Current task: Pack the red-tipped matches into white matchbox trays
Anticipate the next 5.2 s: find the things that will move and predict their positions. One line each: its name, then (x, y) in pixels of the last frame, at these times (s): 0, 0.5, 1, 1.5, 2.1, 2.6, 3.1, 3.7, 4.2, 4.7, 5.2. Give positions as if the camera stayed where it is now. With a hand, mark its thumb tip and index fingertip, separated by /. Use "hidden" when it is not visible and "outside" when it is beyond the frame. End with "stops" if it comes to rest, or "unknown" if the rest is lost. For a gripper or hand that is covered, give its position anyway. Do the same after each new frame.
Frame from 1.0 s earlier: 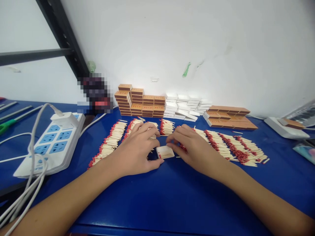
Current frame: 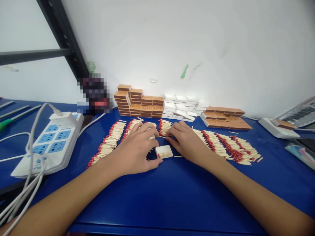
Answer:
red-tipped match: hidden hidden hidden hidden hidden hidden (165, 138) (164, 139) (165, 140) (162, 149) hidden
right hand: (167, 136)/(168, 139) (171, 136)/(171, 137) (169, 136)/(169, 139) (172, 138)/(172, 144) (172, 136)/(167, 137) (169, 136)/(166, 138) (169, 138)/(170, 141) (169, 138)/(168, 140) (169, 138)/(170, 142) (166, 147)/(166, 151) (170, 137)/(171, 141)

